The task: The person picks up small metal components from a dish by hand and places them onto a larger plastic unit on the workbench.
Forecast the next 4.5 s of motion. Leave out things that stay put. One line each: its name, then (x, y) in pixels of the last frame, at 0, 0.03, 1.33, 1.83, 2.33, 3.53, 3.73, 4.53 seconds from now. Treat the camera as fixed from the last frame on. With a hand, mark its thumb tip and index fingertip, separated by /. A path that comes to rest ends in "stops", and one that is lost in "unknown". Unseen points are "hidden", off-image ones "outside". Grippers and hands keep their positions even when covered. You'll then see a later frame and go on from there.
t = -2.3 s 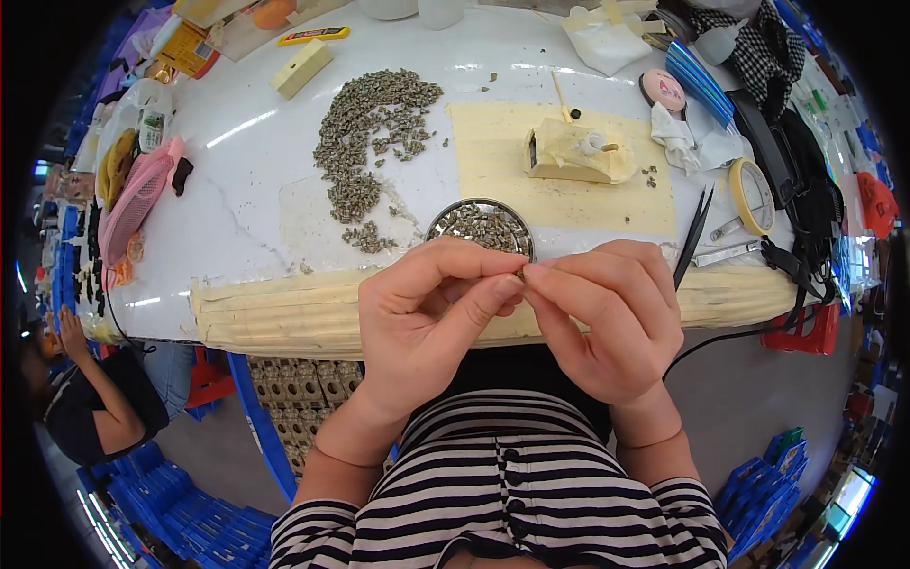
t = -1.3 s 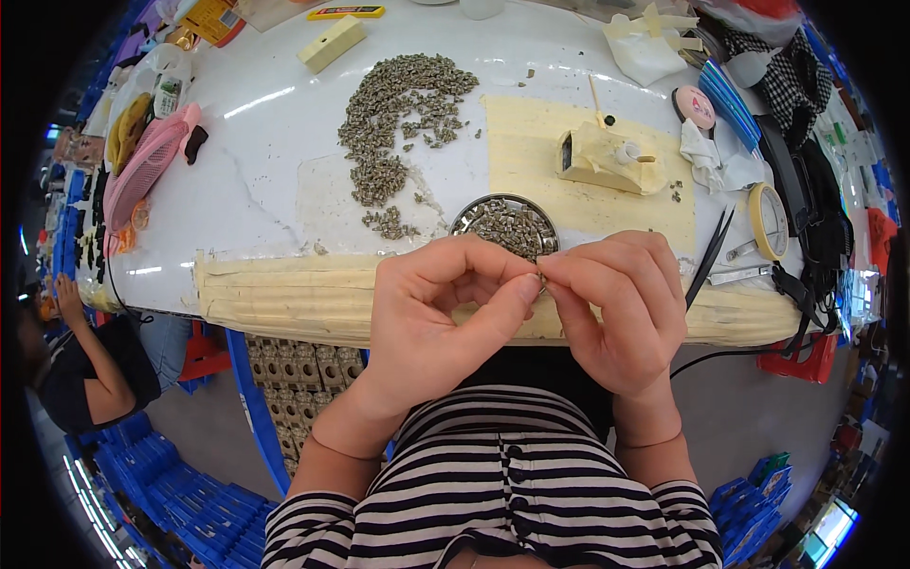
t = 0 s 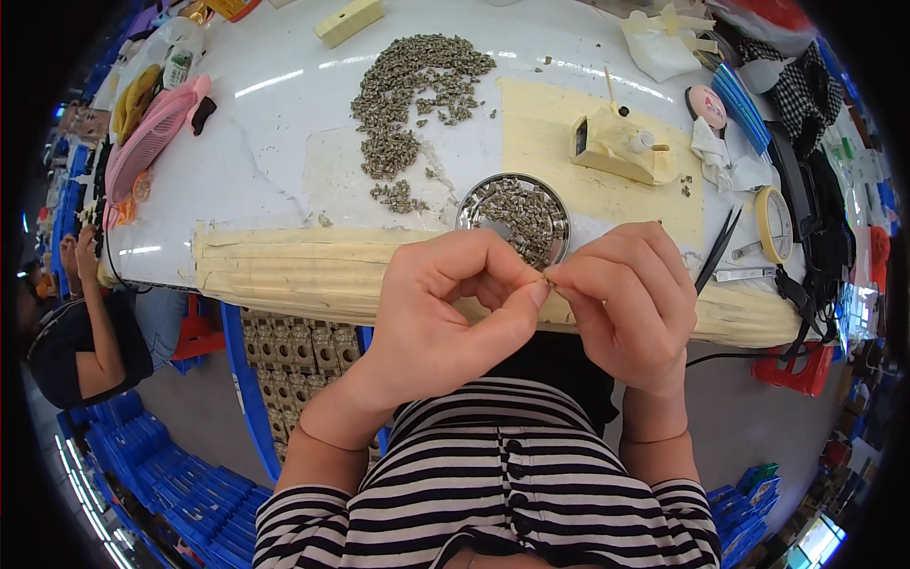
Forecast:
small metal component: (549, 282) (548, 282) (547, 292) (549, 277) (545, 278) (549, 293) (545, 299) (543, 310)
left hand: (537, 290)/(527, 297) (536, 291)/(527, 297) (533, 297)/(527, 301) (531, 290)/(529, 284) (524, 282)/(529, 271) (534, 303)/(530, 281) (534, 302)/(525, 286) (529, 308)/(521, 299)
right hand: (559, 283)/(569, 265) (560, 283)/(569, 265) (553, 296)/(546, 268) (557, 286)/(565, 271) (556, 283)/(569, 268) (556, 293)/(567, 287) (549, 299)/(561, 291) (554, 311)/(558, 306)

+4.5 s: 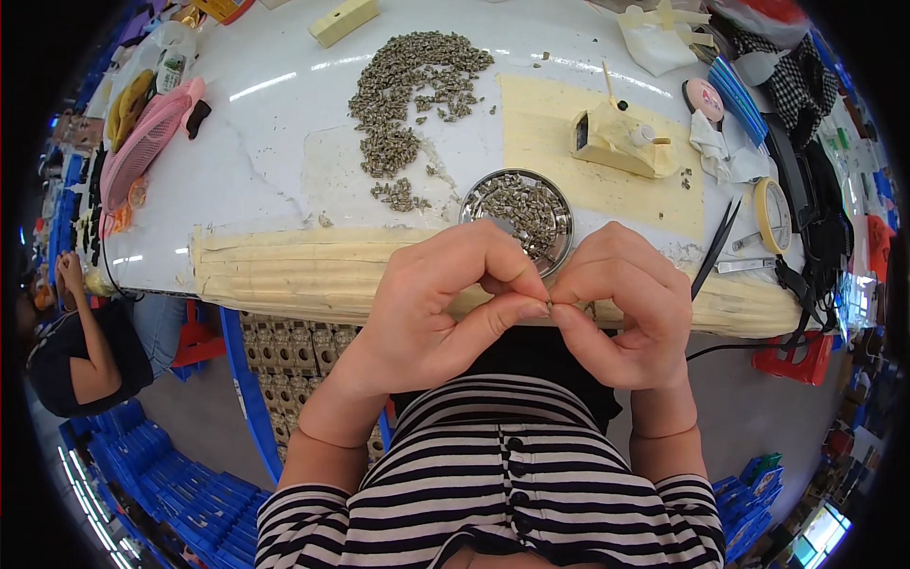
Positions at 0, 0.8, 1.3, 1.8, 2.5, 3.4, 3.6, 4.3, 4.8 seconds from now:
small metal component: (549, 306) (549, 272) (547, 271) (544, 269) (549, 268) (544, 273) (548, 275) (542, 259) (539, 261)
left hand: (535, 304)/(527, 295) (523, 273)/(531, 261) (528, 281)/(534, 266) (520, 270)/(523, 258) (525, 271)/(531, 259) (520, 274)/(527, 267) (519, 273)/(531, 264) (518, 268)/(520, 259) (519, 274)/(521, 264)
right hand: (560, 307)/(565, 301) (556, 274)/(569, 264) (552, 277)/(567, 266) (553, 267)/(566, 258) (553, 266)/(568, 259) (552, 278)/(567, 268) (553, 277)/(566, 268) (546, 269)/(559, 258) (548, 264)/(560, 258)

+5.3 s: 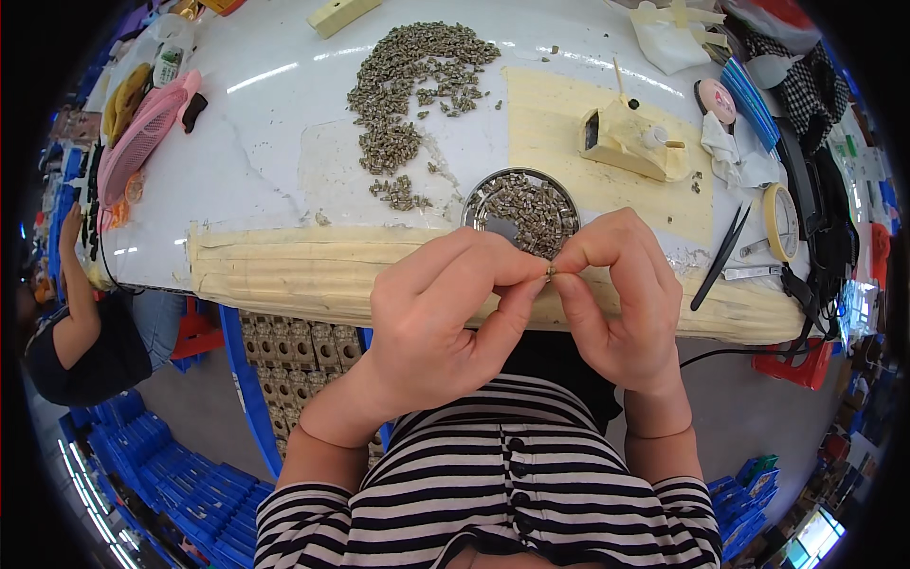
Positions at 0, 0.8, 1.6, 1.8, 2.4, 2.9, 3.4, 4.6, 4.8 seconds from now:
small metal component: (549, 272) (550, 267) (553, 270) (549, 268) (547, 275) (549, 272) (551, 271) (543, 284) (545, 291)
left hand: (523, 275)/(530, 268) (521, 269)/(535, 257) (513, 273)/(537, 262) (513, 269)/(532, 262) (517, 273)/(528, 263) (509, 273)/(535, 265) (516, 273)/(534, 262) (513, 293)/(524, 276) (521, 292)/(529, 280)

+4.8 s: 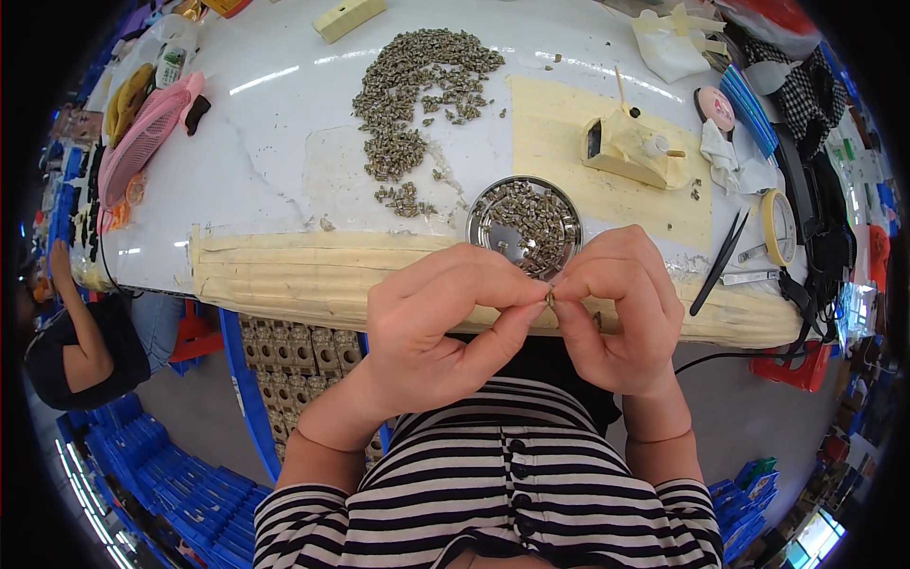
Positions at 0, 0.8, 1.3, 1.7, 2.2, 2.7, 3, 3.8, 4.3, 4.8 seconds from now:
left hand: (525, 298)/(533, 287) (528, 294)/(532, 288) (530, 308)/(533, 302) (527, 308)/(525, 306) (525, 300)/(529, 294) (530, 295)/(534, 293) (532, 294)/(536, 290) (527, 302)/(532, 285) stops
right hand: (548, 294)/(566, 285) (547, 292)/(552, 267) (548, 312)/(555, 279) (547, 320)/(545, 282) (567, 316)/(555, 276) (557, 299)/(564, 278) (562, 308)/(569, 275) (546, 301)/(562, 278) (536, 298)/(554, 278) (538, 297)/(552, 279)

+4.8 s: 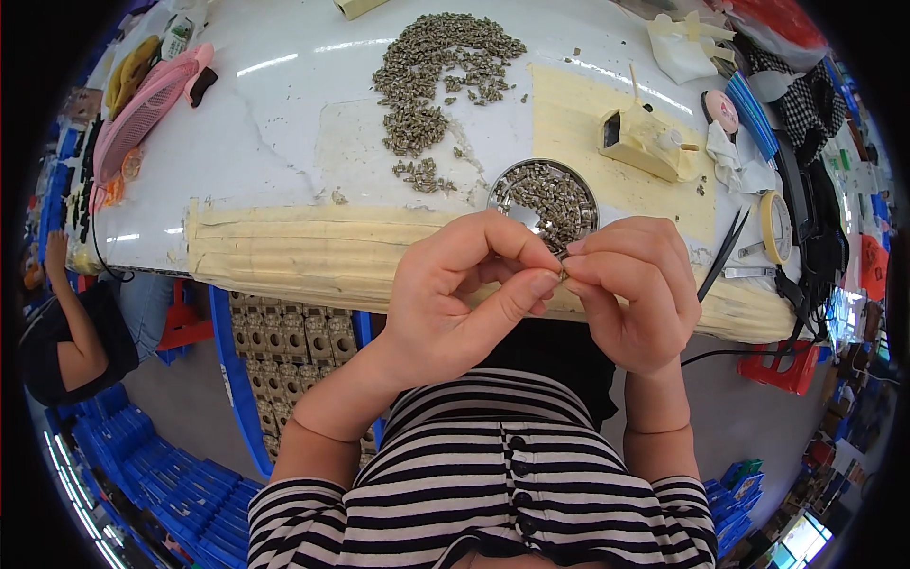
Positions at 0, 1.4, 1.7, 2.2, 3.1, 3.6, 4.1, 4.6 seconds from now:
left hand: (542, 281)/(547, 265) (545, 280)/(547, 272) (541, 275)/(549, 268) (538, 273)/(548, 263) (541, 259)/(550, 246) (539, 266)/(550, 254) (544, 270)/(552, 256) (544, 272)/(550, 262)
right hand: (556, 278)/(574, 258) (567, 292)/(576, 261) (561, 289)/(573, 257) (563, 282)/(574, 255) (564, 269)/(577, 254) (567, 269)/(583, 250) (573, 263)/(588, 246) (566, 268)/(583, 253)

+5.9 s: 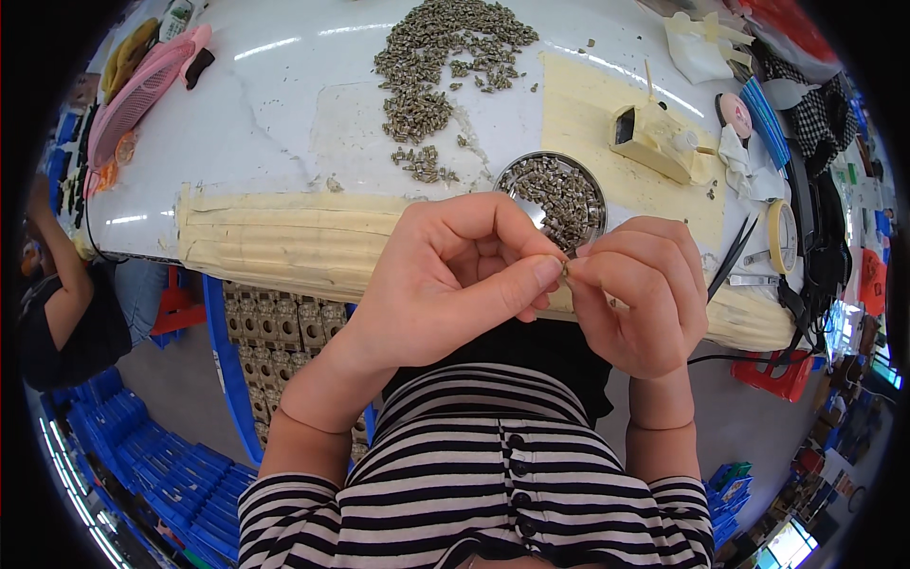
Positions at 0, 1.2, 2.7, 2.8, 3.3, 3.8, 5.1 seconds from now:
small metal component: (564, 270) (569, 256) (571, 269) (571, 271) (565, 308) (542, 328) (577, 295)
left hand: (544, 264)/(547, 264) (546, 261)/(551, 255) (553, 274)/(560, 258) (552, 278)/(558, 261) (543, 313)/(549, 298) (518, 339)/(527, 323) (551, 308)/(566, 286)
right hand: (568, 266)/(582, 256) (567, 261)/(585, 252) (573, 273)/(593, 266) (573, 272)/(594, 267) (563, 304)/(584, 298) (544, 321)/(560, 324) (577, 296)/(596, 294)

